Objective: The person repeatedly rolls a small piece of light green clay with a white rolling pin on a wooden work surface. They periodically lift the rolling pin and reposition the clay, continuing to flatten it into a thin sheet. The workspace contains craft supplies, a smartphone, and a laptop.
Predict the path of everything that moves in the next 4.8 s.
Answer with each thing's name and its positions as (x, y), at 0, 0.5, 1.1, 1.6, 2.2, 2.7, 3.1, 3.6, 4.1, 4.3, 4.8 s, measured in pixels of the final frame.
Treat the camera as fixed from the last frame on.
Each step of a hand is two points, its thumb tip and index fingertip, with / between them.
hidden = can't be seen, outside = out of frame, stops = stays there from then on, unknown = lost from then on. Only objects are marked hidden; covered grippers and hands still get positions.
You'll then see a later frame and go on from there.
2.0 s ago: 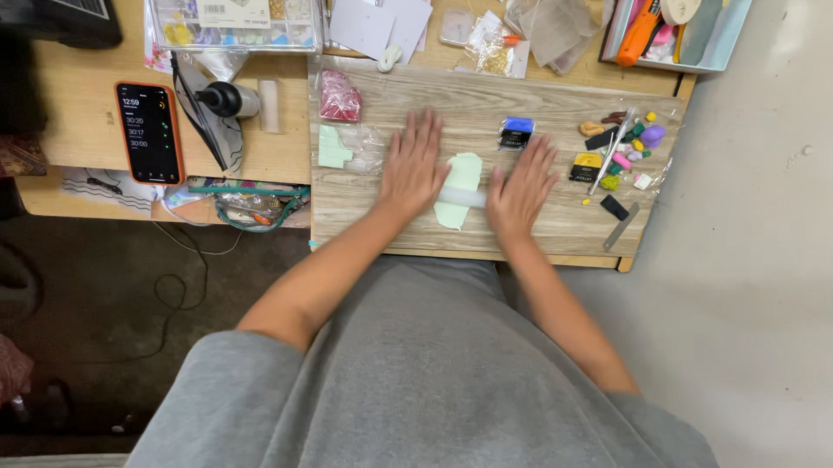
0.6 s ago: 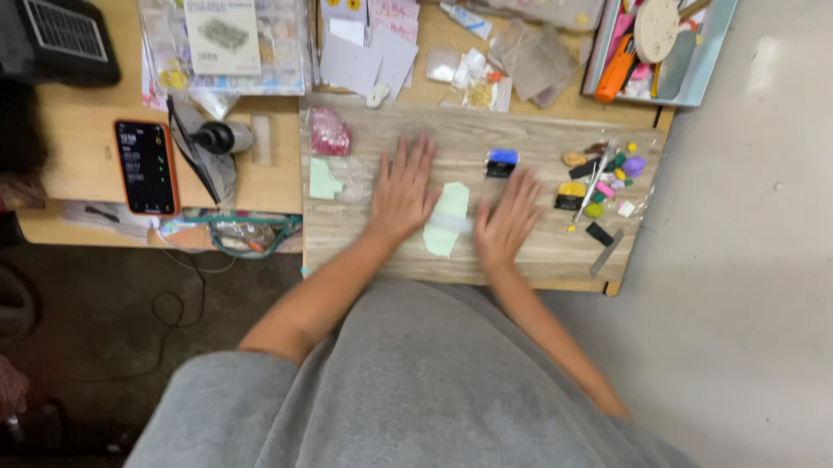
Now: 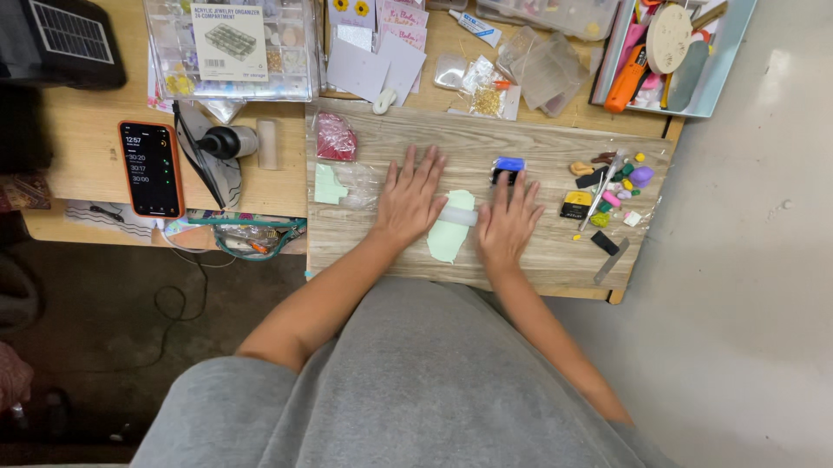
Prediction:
white rolling pin: (456, 216) (461, 199) (450, 236) (520, 268) (549, 272) (531, 272) (539, 271) (545, 257) (464, 265) (464, 261) (469, 254)
light green clay piece: (452, 226) (450, 227) (461, 230) (456, 228) (451, 245) (445, 263) (456, 300) (468, 259) (468, 254) (471, 250) (472, 242)
blue and black clay packet: (508, 172) (513, 155) (521, 157) stops
left hand: (451, 192)/(447, 151) (460, 166)/(454, 121) (461, 214)/(467, 182) (462, 200)/(459, 194) (447, 241)/(448, 233) (438, 280)/(437, 272) (465, 295)/(465, 285) (432, 259)/(433, 256) (440, 247)/(443, 216) (439, 239)/(437, 207) (448, 233)/(446, 198)
right hand: (485, 200)/(507, 169) (491, 174)/(521, 143) (473, 257)/(482, 241) (536, 301)/(547, 288) (547, 306)/(565, 300) (530, 303)/(548, 298) (534, 302)/(553, 299) (543, 291)/(563, 286) (484, 273)/(495, 252) (509, 260)/(523, 233) (511, 252)/(529, 223)

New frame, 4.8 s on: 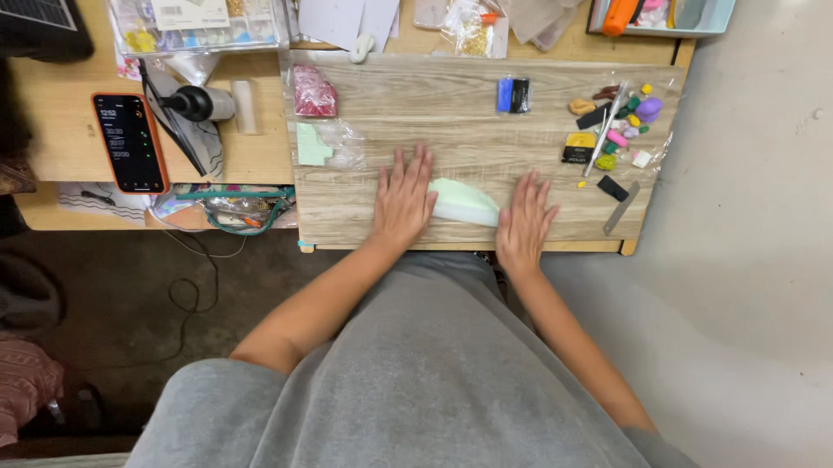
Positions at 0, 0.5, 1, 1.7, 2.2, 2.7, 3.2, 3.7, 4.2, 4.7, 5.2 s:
white rolling pin: (462, 212) (462, 207) (463, 220) (468, 262) (544, 243) (553, 175) (451, 223) (439, 218) (444, 210) (449, 186) (454, 173)
light green clay piece: (463, 198) (464, 203) (463, 205) (442, 195) (450, 237) (451, 166) (441, 197) stops
left hand: (438, 190)/(433, 153) (441, 171)/(430, 130) (441, 204)/(439, 165) (497, 208)/(498, 206) (449, 239)/(450, 231) (451, 189)/(451, 181) (408, 226)/(399, 191) (408, 193)/(404, 156) (425, 174)/(412, 134) (440, 133)/(433, 87) (434, 105)/(423, 60)
right hand: (506, 205)/(524, 174) (513, 184)/(536, 150) (511, 227)/(513, 206) (502, 281)/(513, 277) (558, 285)/(577, 276) (549, 232)/(571, 226) (490, 237)/(502, 226) (477, 217)/(494, 186) (491, 198)/(512, 168) (503, 154)/(536, 124) (505, 135)/(540, 101)

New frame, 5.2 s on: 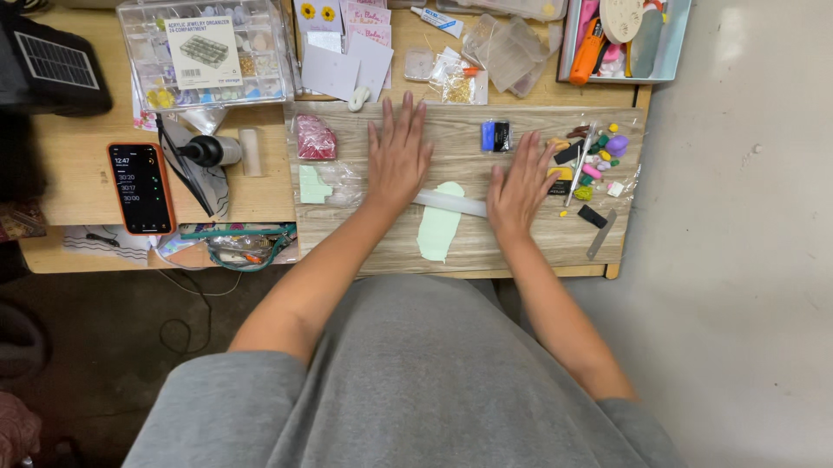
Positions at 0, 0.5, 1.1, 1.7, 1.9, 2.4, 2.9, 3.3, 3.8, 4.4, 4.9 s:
white rolling pin: (450, 203) (451, 189) (448, 203) (476, 264) (513, 250) (529, 241) (518, 236) (508, 235) (504, 234) (494, 234) (494, 232)
light green clay piece: (440, 222) (441, 216) (440, 216) (445, 217) (446, 222) (444, 234) (438, 244) (441, 244) stops
left hand: (430, 142)/(419, 103) (433, 140)/(421, 98) (434, 166)/(426, 125) (445, 176)/(445, 170) (449, 187)/(454, 179) (447, 209)/(443, 203) (433, 255)/(430, 248) (434, 260)/(429, 257) (439, 259)/(440, 247) (433, 259)/(430, 249) (445, 254)/(443, 245)
right hand: (495, 167)/(526, 137) (498, 165)/(530, 136) (485, 186)/(511, 155) (499, 284)/(509, 270) (525, 282)/(541, 274) (528, 275)/(547, 271) (521, 269)/(538, 263) (514, 266)/(532, 261) (511, 266)/(527, 260) (503, 264)/(518, 257) (501, 264)/(517, 257)

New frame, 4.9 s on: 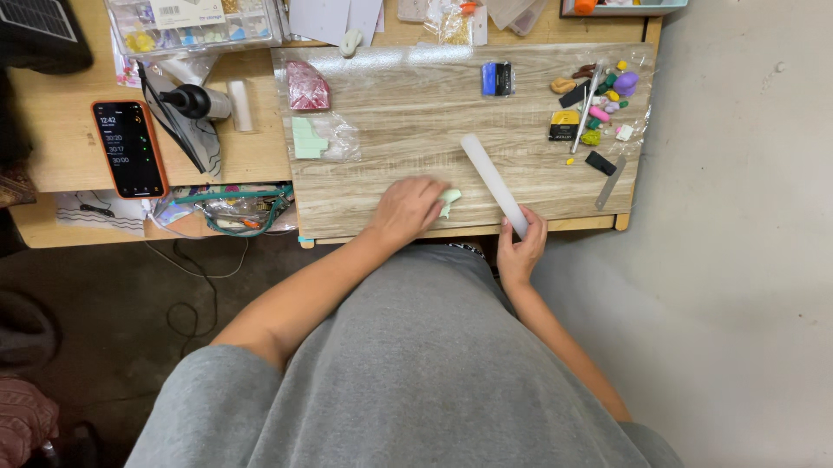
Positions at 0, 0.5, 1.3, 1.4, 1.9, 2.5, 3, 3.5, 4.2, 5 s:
white rolling pin: (496, 186) (503, 183) (500, 173) (502, 170) (506, 165) (457, 171) (431, 179) (430, 180) (429, 175) (427, 170)
light green clay piece: (448, 200) (440, 224) (445, 191) (446, 187) (449, 166) (427, 173) (426, 161) stops
left hand: (447, 210)/(444, 202) (443, 235)/(440, 222) (437, 156)/(436, 191) (436, 147)/(438, 184) (465, 171)/(450, 153) (398, 151)/(389, 127) (397, 162)/(387, 131) (409, 163)/(391, 125) (407, 154)/(384, 113) (409, 142)/(384, 100)
right hand: (505, 219)/(521, 210) (511, 217)/(528, 209) (508, 208)/(525, 200) (511, 206)/(528, 197) (514, 201)/(532, 193) (490, 196)/(501, 183) (456, 163)/(452, 134) (460, 162)/(458, 123) (453, 137)/(466, 93) (455, 138)/(473, 96)

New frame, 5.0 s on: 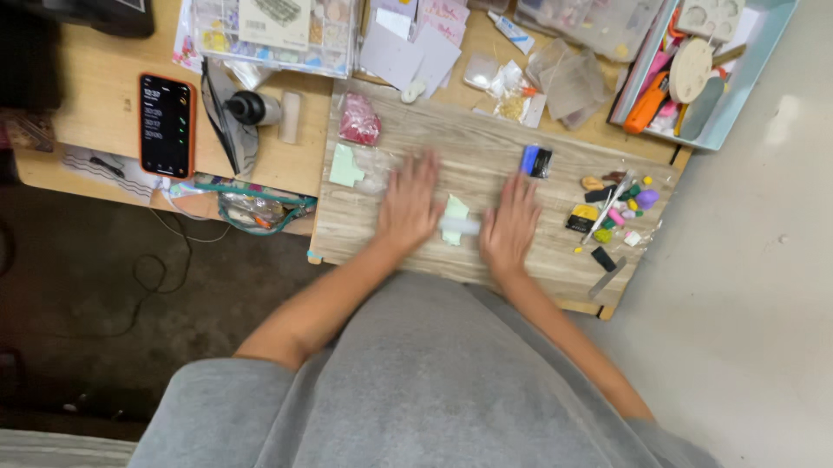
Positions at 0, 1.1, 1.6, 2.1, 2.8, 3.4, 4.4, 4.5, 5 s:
white rolling pin: (456, 225) (456, 201) (459, 202) (454, 215) (456, 190) (457, 214) (550, 275) (548, 277) (539, 276)
light green clay piece: (453, 220) (452, 219) (456, 214) (457, 215) (454, 212) (455, 213) (462, 226) (462, 225) (457, 243)
blue and black clay packet: (535, 161) (548, 128) stops
left hand: (446, 195)/(434, 151) (451, 167)/(440, 120) (464, 160)/(456, 112) (462, 181)/(458, 130) (448, 159)/(435, 115) (454, 194)/(443, 151) (463, 225)/(467, 198) (459, 224)/(465, 197) (456, 240)/(461, 233)
right hand: (489, 202)/(517, 170) (484, 171)/(507, 132) (498, 190)/(534, 165) (493, 202)/(525, 177) (480, 154)/(509, 112) (483, 193)/(506, 156) (542, 304)/(560, 302) (541, 305)/(558, 304) (533, 303)/(550, 304)

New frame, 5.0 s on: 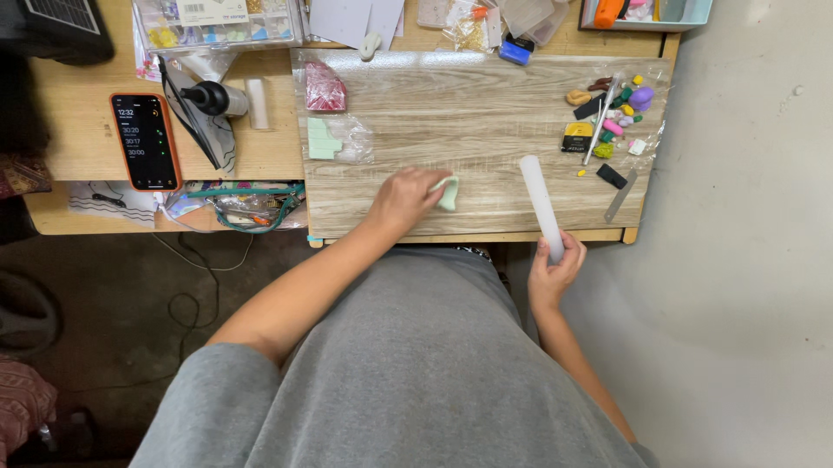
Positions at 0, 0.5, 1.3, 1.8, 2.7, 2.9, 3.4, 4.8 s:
white rolling pin: (541, 209) (493, 172) (456, 176) (462, 160) (468, 149) (463, 161) (463, 148) (467, 130)
light green clay piece: (448, 192) (454, 174) (454, 163) (456, 162) (455, 164) (456, 160) (457, 150) (456, 141)
left hand: (446, 190)/(450, 182) (455, 217)/(456, 177) (442, 155)/(437, 114) (455, 128)/(449, 86) (465, 105)/(454, 56) (456, 116)/(443, 68) (461, 111)/(449, 66) (464, 91)/(451, 44)
right hand: (542, 239)/(559, 235) (516, 196)/(533, 185) (486, 162)/(495, 128) (491, 132)/(511, 99) (492, 108)/(522, 68) (491, 127)/(519, 93) (487, 114)/(516, 81) (491, 96)/(518, 60)

